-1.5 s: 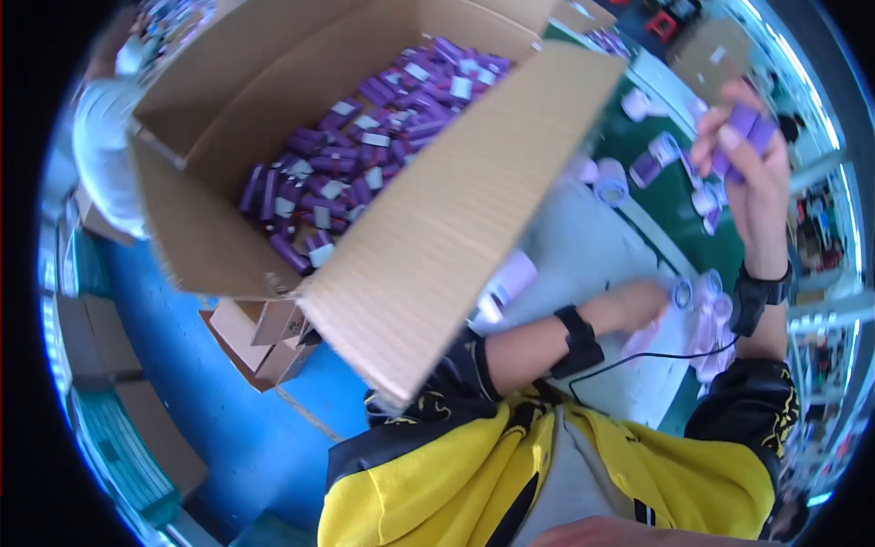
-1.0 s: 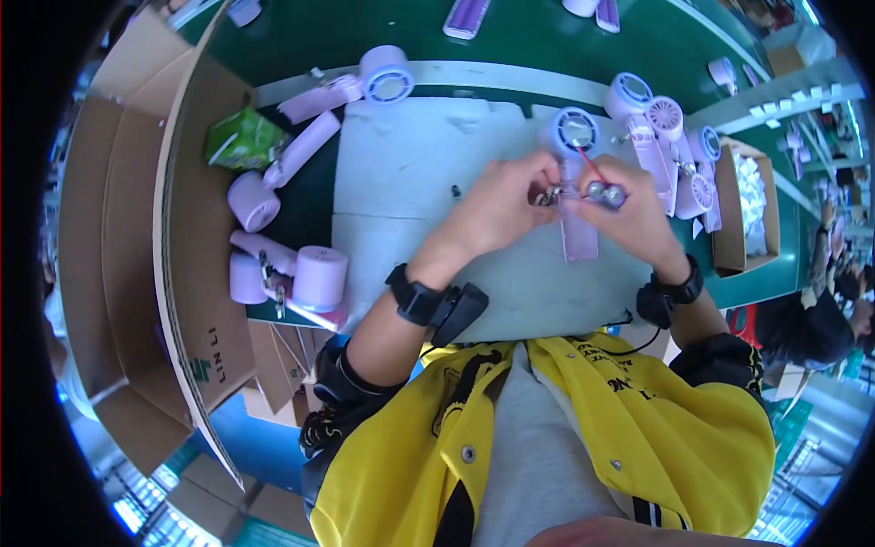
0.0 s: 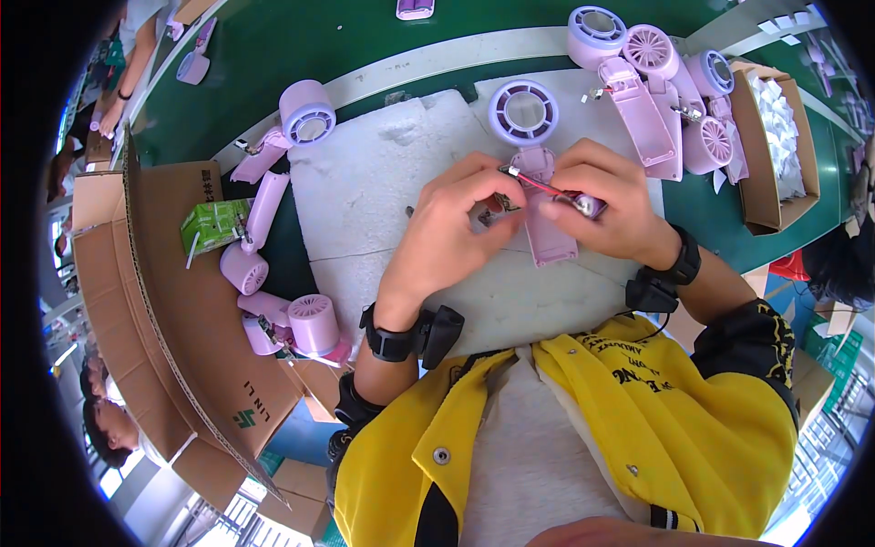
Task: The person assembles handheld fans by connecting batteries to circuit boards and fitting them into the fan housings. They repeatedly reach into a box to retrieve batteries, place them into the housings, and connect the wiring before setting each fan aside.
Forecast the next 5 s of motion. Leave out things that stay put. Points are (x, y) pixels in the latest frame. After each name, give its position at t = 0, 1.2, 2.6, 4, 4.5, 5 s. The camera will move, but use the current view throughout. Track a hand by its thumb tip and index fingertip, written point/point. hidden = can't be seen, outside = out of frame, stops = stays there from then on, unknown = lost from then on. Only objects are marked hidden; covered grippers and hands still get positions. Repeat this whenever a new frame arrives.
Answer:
right hand: (547, 204)/(550, 189) (543, 212)/(542, 207) (540, 216)/(543, 211) (536, 208)/(533, 175) stops

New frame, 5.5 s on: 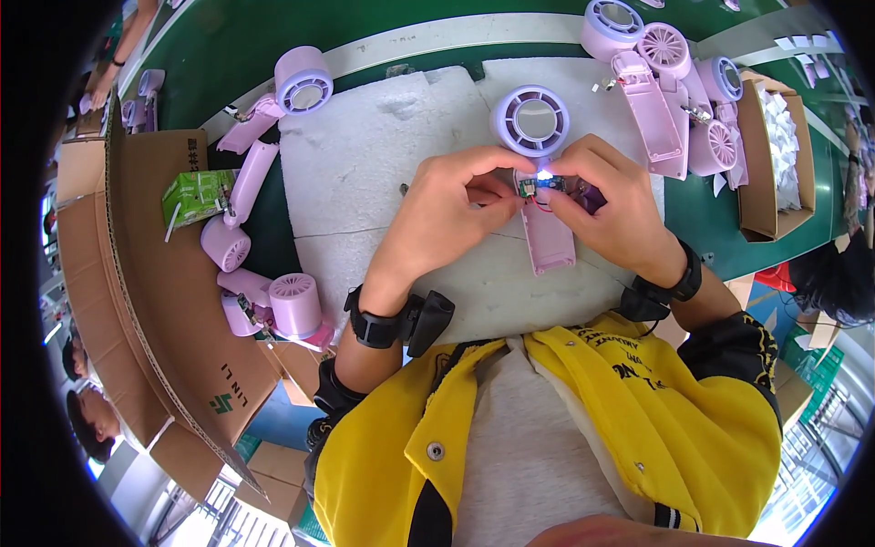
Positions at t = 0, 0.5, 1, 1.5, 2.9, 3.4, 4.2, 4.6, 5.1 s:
pink handheld fan with open handle: (539, 161) (539, 162) (536, 161) (533, 156) (513, 142) (508, 145) (507, 146) (487, 160) (466, 185)
purple battery pack: (589, 197) (587, 203) (584, 191) (582, 206) (564, 194) stops
left hand: (510, 205)/(528, 172) (509, 200)/(527, 173) (513, 189)/(541, 176) (527, 178)/(544, 160) (496, 181)/(527, 147) (492, 183)/(518, 148) (490, 185)/(516, 149) (471, 201)/(496, 166) (449, 227)/(477, 194)
right hand: (548, 195)/(552, 171) (549, 198)/(554, 178) (548, 191)/(555, 166) (562, 229)/(548, 160) (587, 206)/(590, 200) (579, 210)/(582, 202) (792, 150)/(795, 145) (828, 79)/(829, 75) outside

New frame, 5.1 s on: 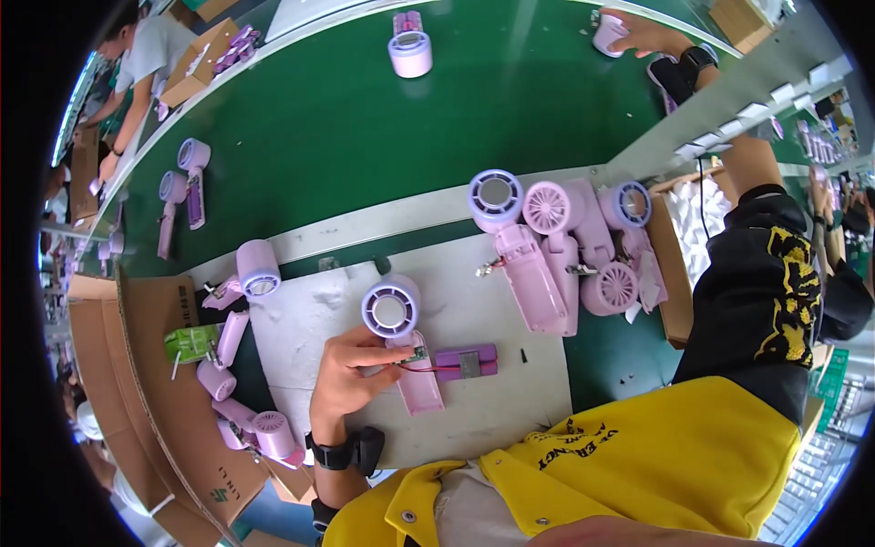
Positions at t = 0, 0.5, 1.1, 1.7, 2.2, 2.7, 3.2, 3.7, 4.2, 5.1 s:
pink handheld fan with open handle: (402, 341) (428, 328) (424, 316) (428, 313) (429, 317) (429, 318) (426, 318) (426, 319) (424, 319) (429, 313)
purple battery pack: (466, 362) (466, 362) (466, 362) (467, 355) (467, 407) (473, 397) (453, 377) (448, 377) (449, 369) (448, 369)
pink handheld fan with round grille: (611, 34) (565, 109) (425, 336) (453, 311) stops
left hand: (392, 373)/(408, 350) (423, 358)/(440, 334) (417, 343)/(432, 320) (421, 344)/(439, 318) (431, 347)/(443, 323) (434, 350)/(442, 324) (427, 344)/(439, 326) (426, 346)/(440, 326) (426, 345)/(439, 323) (427, 343)/(437, 316)
right hand: (612, 43)/(604, 12) (816, 107)/(813, 83) (545, 326)/(508, 276) (486, 363)/(440, 333) (497, 433)/(450, 346) (506, 420)/(457, 352) (481, 403)/(450, 344) (475, 398)/(446, 357) (478, 390)/(457, 361) (474, 389)/(458, 364)

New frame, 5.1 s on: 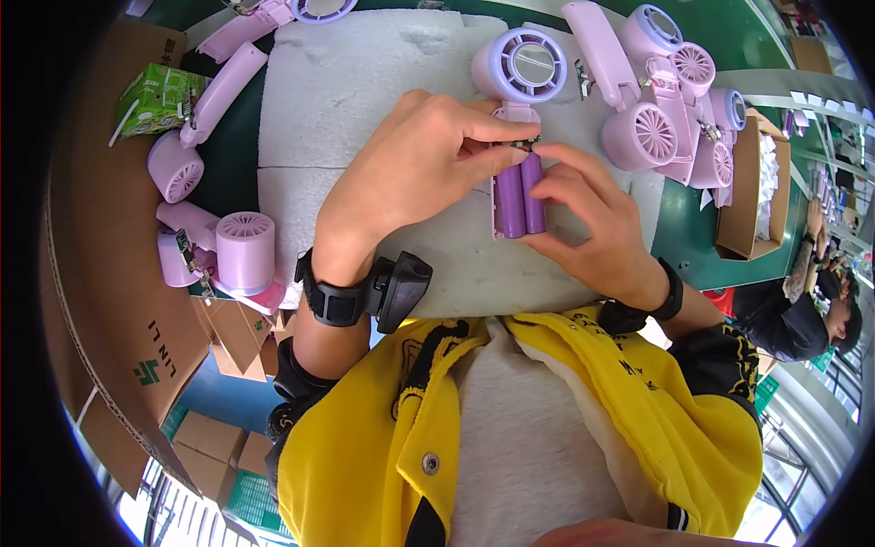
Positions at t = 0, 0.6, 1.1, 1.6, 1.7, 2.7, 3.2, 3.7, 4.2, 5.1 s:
pink handheld fan with open handle: (517, 118) (514, 117) (516, 117) (514, 120) (517, 119) outside hidden hidden hidden hidden
pink handheld fan with open handle: hidden hidden hidden hidden hidden hidden outside (546, 90) (623, 76) hidden
left hand: (499, 156)/(525, 125) (504, 185)/(523, 127) (504, 182)/(532, 127) (504, 184)/(530, 128) (503, 178)/(538, 125) (512, 114)/(511, 73) (503, 72)/(480, 42) (554, 111)/(543, 64) (596, 85)/(596, 60) (641, 92)/(637, 77)
right hand: (526, 235)/(532, 192) (521, 215)/(532, 162) (519, 159)/(526, 148) (528, 215)/(520, 173) (528, 232)/(517, 171) outside (567, 45)/(572, 33) (535, 31)/outside (93, 345)/(91, 283) (184, 238)/(144, 231)

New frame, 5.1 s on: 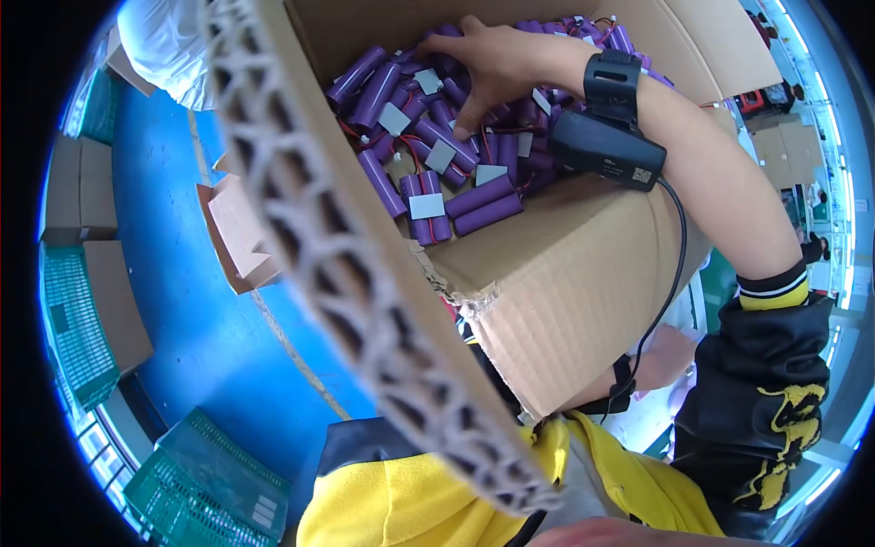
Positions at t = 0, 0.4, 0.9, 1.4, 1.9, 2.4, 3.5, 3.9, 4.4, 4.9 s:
pink handheld fan with open handle: hidden hidden hidden (663, 357) (647, 340) (647, 337) (624, 356) (625, 360) (626, 363) (631, 364)
purple battery pack: hidden (441, 63) (491, 3) (815, 295) (700, 265) (680, 397) (608, 394) (639, 405) (638, 402) (632, 388)
purple battery pack: hidden hidden (527, 58) (781, 385) (666, 267) stops
purple battery pack: hidden hidden hidden (822, 357) (667, 247) stops
left hand: (675, 364)/(677, 357) (661, 363)/(663, 354) (659, 342)/(662, 330) (652, 358)/(665, 343) (638, 340)/(653, 322) (622, 349)/(643, 330) (587, 372)/(617, 362) (588, 374)/(617, 368) (596, 380)/(618, 374) (605, 383)/(622, 374)
right hand: (464, 134)/(421, 50) (436, 119)/(418, 73) (483, 32)/(473, 1) (795, 373)/(800, 308) (675, 269)/(679, 254) (665, 394)/(685, 375) (597, 379)/(616, 379) (624, 394)/(636, 391) (618, 391)/(630, 390) (609, 385)/(622, 379)

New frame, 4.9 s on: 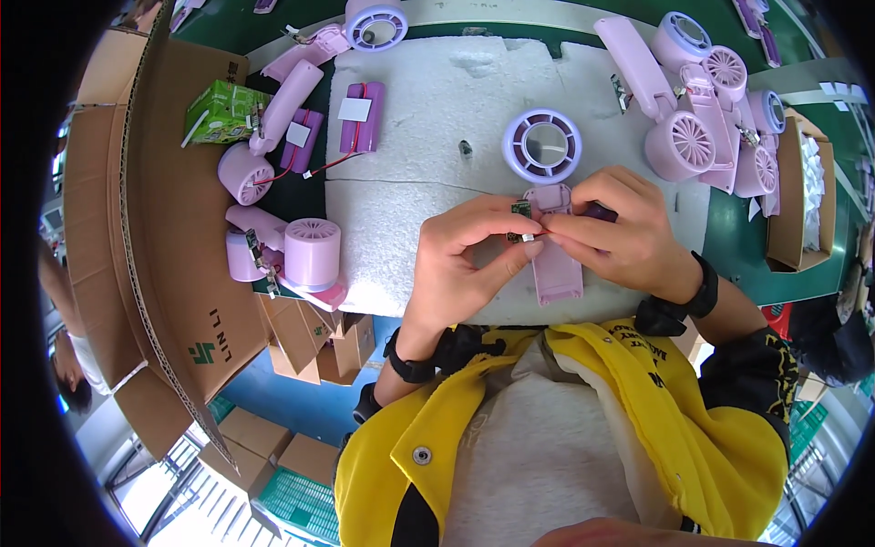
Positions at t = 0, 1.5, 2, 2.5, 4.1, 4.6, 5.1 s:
purple battery pack: (599, 213) (601, 227) (601, 227) (597, 226) (594, 235) (615, 227) (613, 238)
left hand: (535, 250)/(536, 226) (523, 255)/(521, 211) (517, 249)/(517, 205) (522, 249)/(521, 206) (529, 232)/(541, 209) (529, 234)/(539, 197) (527, 239)/(546, 197)
right hand: (563, 236)/(553, 225) (568, 238)/(557, 232) (569, 238)/(556, 229) (568, 237)/(557, 229) (565, 227)/(555, 195) (572, 223)/(561, 193) (574, 228)/(560, 207)

